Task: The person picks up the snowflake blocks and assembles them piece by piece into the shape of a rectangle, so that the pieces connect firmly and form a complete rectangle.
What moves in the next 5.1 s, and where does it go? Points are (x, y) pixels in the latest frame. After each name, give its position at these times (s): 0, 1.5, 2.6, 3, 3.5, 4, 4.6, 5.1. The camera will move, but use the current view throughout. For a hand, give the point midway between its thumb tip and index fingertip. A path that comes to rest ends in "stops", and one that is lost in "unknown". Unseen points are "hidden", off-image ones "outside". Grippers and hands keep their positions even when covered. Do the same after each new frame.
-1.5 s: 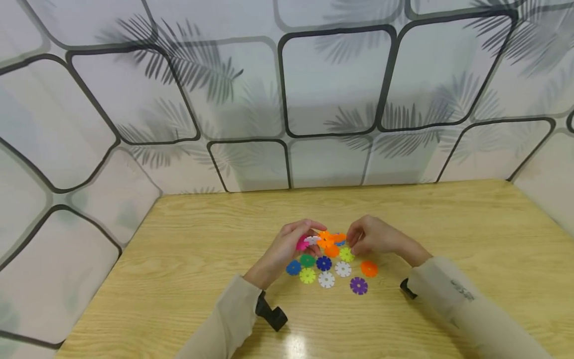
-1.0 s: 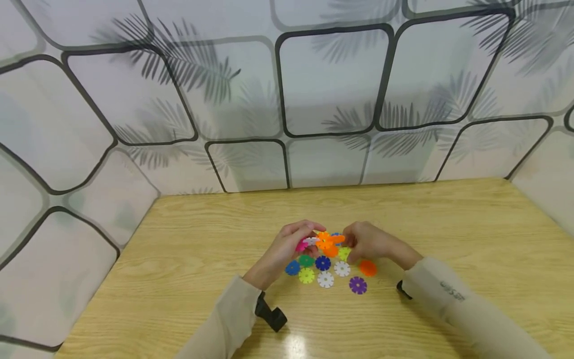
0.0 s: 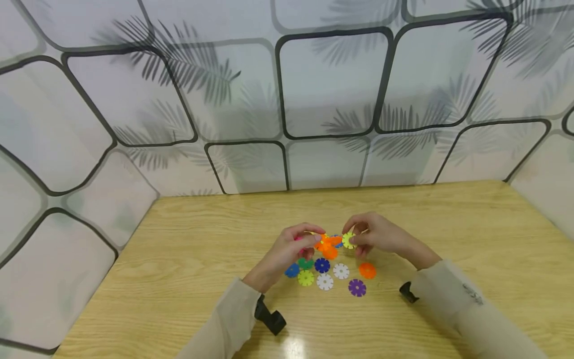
chain of connected snowflake blocks: (324, 243) (320, 243) (322, 241) (322, 240) (322, 242) (314, 250) (306, 243) (308, 245)
yellow snowflake block: (349, 239) (343, 239) (345, 236) (346, 237) (345, 238) (336, 241) (328, 230) (324, 227)
right hand: (346, 239) (342, 237) (342, 235) (343, 234) (342, 236) (333, 239) (333, 225) (336, 232)

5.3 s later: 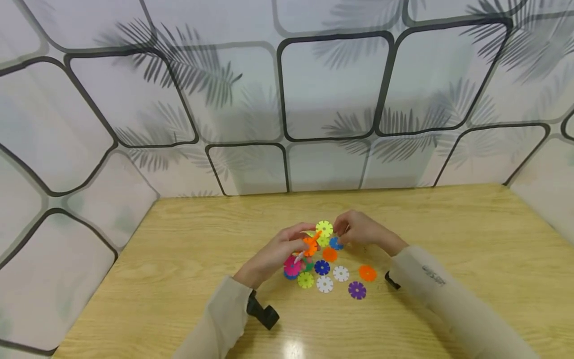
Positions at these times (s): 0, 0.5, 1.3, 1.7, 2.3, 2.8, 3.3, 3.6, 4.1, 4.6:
chain of connected snowflake blocks: (309, 247) (309, 250) (309, 254) (308, 254) (308, 255) (306, 257) (305, 257) (308, 258) (308, 258) (308, 263)
yellow snowflake block: (324, 229) (325, 232) (326, 237) (325, 237) (326, 240) stops
light blue snowflake block: (336, 243) (335, 242) (342, 229) (341, 230) (338, 233) stops
left hand: (314, 235) (318, 234) (320, 237) (319, 238) (321, 240) (320, 242) (319, 241) (322, 241) (322, 240) (320, 246)
right hand: (336, 238) (336, 244) (340, 227) (340, 228) (339, 233) (336, 238) (334, 239) (335, 237) (347, 241) (359, 257)

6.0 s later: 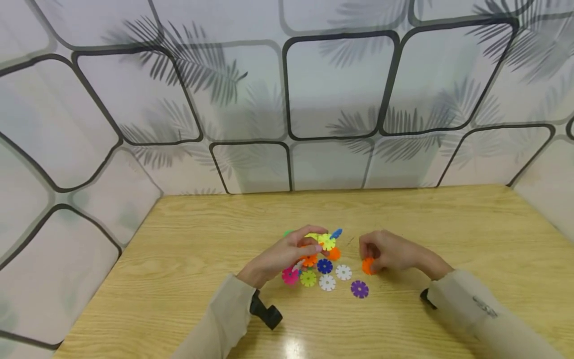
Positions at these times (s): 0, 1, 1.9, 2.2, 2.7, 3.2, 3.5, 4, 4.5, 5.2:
chain of connected snowflake blocks: (309, 260) (308, 261) (305, 260) (305, 260) (305, 260) (306, 262) (309, 265) (315, 263) (314, 256) (317, 251)
orange snowflake block: (370, 266) (356, 232) (347, 233) (347, 234) (346, 235) (346, 234) (347, 234) (348, 229) (348, 224) (349, 218)
right hand: (366, 266) (356, 228) (347, 230) (347, 231) (346, 233) (344, 230) (345, 231) (349, 226) (348, 221) (350, 215)

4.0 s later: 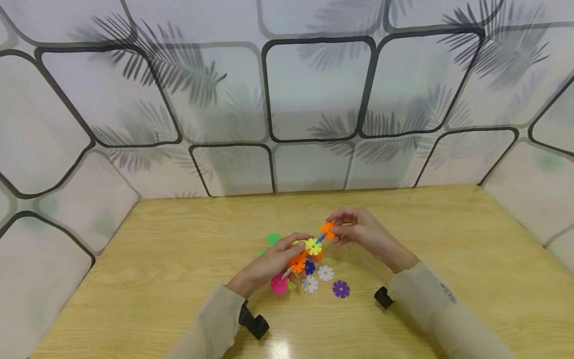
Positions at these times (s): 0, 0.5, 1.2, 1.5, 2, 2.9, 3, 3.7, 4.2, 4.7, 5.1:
chain of connected snowflake blocks: (298, 264) (296, 257) (299, 253) (298, 254) (294, 254) (282, 268) (282, 268) (280, 268) (287, 272) (285, 279) (284, 287)
yellow snowflake block: (313, 246) (313, 240) (314, 235) (313, 237) (310, 237) (296, 248) (294, 247) (287, 245) (288, 247) (287, 254) (289, 262)
light blue snowflake block: (321, 238) (322, 233) (323, 227) (322, 229) (319, 229) (302, 236) (300, 233) hidden hidden (288, 243) (291, 249)
orange snowflake block: (329, 230) (330, 225) (331, 220) (330, 222) (327, 222) (308, 228) (304, 225) (292, 222) (289, 223) (289, 230) (292, 237)
purple snowflake block: (341, 289) (341, 289) (341, 289) (341, 289) (341, 289) (341, 289) (341, 289) (341, 289) (339, 289) (340, 283) (329, 249)
left hand: (310, 241) (302, 238) (305, 238) (305, 237) (306, 234) (304, 233) (301, 231) (293, 229) (294, 227) (294, 233) (295, 238)
right hand: (330, 227) (330, 222) (331, 216) (329, 219) (327, 219) (318, 228) (321, 234) (335, 271) (339, 289) (336, 279) (327, 246)

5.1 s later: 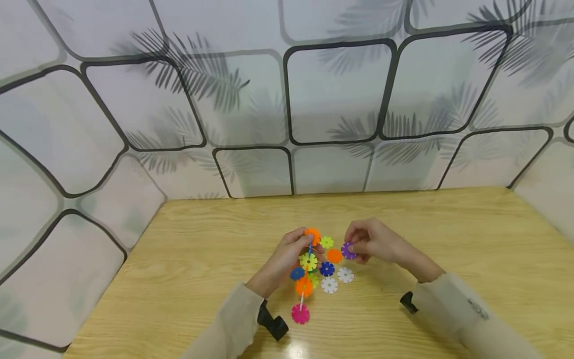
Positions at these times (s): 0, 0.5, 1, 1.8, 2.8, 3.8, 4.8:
chain of connected snowflake blocks: (304, 287) (306, 296) (329, 297) (327, 300) (327, 302) (326, 296) (319, 297)
yellow snowflake block: (309, 262) (312, 270) (323, 269) (322, 271) (322, 273) (319, 268) (314, 268)
light blue snowflake block: (310, 249) (315, 257) (320, 257) (319, 259) (319, 260) (318, 256) (312, 257)
orange snowflake block: (312, 237) (317, 245) (317, 244) (318, 246) (319, 248) (314, 242) (309, 243)
purple snowflake block: (349, 250) (338, 242) (334, 241) (331, 242) (330, 245) (325, 240) (320, 242)
white snowflake block: (345, 274) (345, 274) (345, 274) (345, 274) (345, 274) (344, 275) (343, 259)
right hand: (346, 247) (336, 238) (336, 243) (334, 245) (331, 250) (343, 274) (341, 258)

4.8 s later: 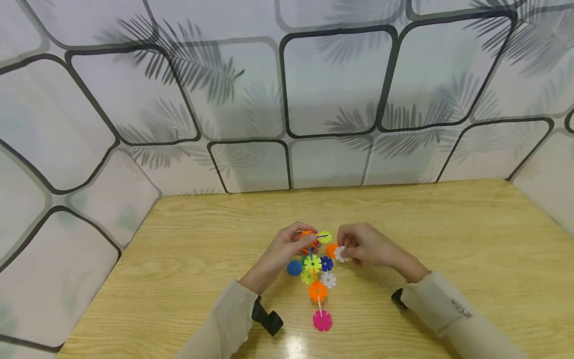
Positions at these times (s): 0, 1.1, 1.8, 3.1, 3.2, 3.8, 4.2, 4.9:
light blue snowflake block: (310, 252) (310, 256) (314, 257) (302, 256) stops
orange snowflake block: (308, 238) (307, 242) (310, 243) (300, 242) stops
white snowflake block: (342, 253) (336, 236) (335, 238) (324, 239) (324, 238) (322, 238) stops
right hand: (340, 252) (337, 233) (337, 234) (331, 239) (331, 241) (332, 242) (331, 249) (336, 248)

